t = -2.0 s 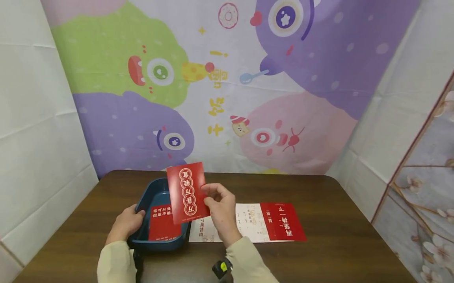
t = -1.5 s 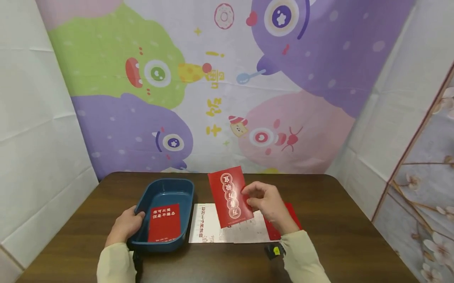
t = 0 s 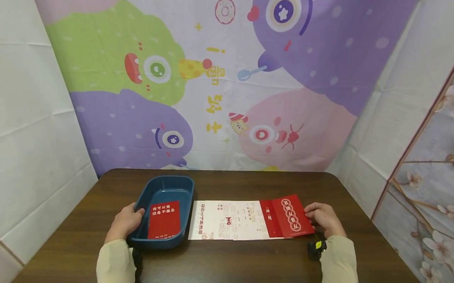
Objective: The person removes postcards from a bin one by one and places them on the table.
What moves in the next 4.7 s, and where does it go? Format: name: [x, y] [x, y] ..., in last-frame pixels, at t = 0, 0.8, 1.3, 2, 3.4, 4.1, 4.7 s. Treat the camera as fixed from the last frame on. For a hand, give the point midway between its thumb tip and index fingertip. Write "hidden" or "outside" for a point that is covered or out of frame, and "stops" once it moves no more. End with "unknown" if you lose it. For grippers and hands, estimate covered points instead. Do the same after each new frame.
right hand: [299, 210] [300, 210] [299, 208] [299, 210] [301, 209] [294, 204] [271, 187]

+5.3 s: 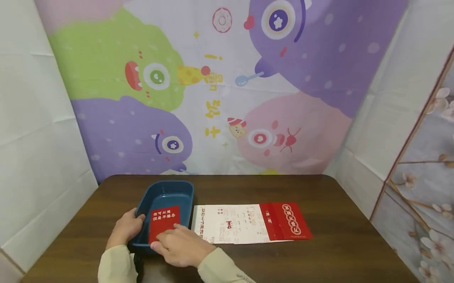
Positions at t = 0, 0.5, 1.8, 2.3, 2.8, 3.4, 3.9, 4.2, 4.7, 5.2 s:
red postcard with two lines of white Chinese text: [164, 223] [163, 218] [161, 209] [231, 196] [296, 193] [305, 210] [297, 219] stops
right hand: [157, 237] [157, 223] [173, 194] [240, 180] [301, 177] [309, 196] [304, 205] stops

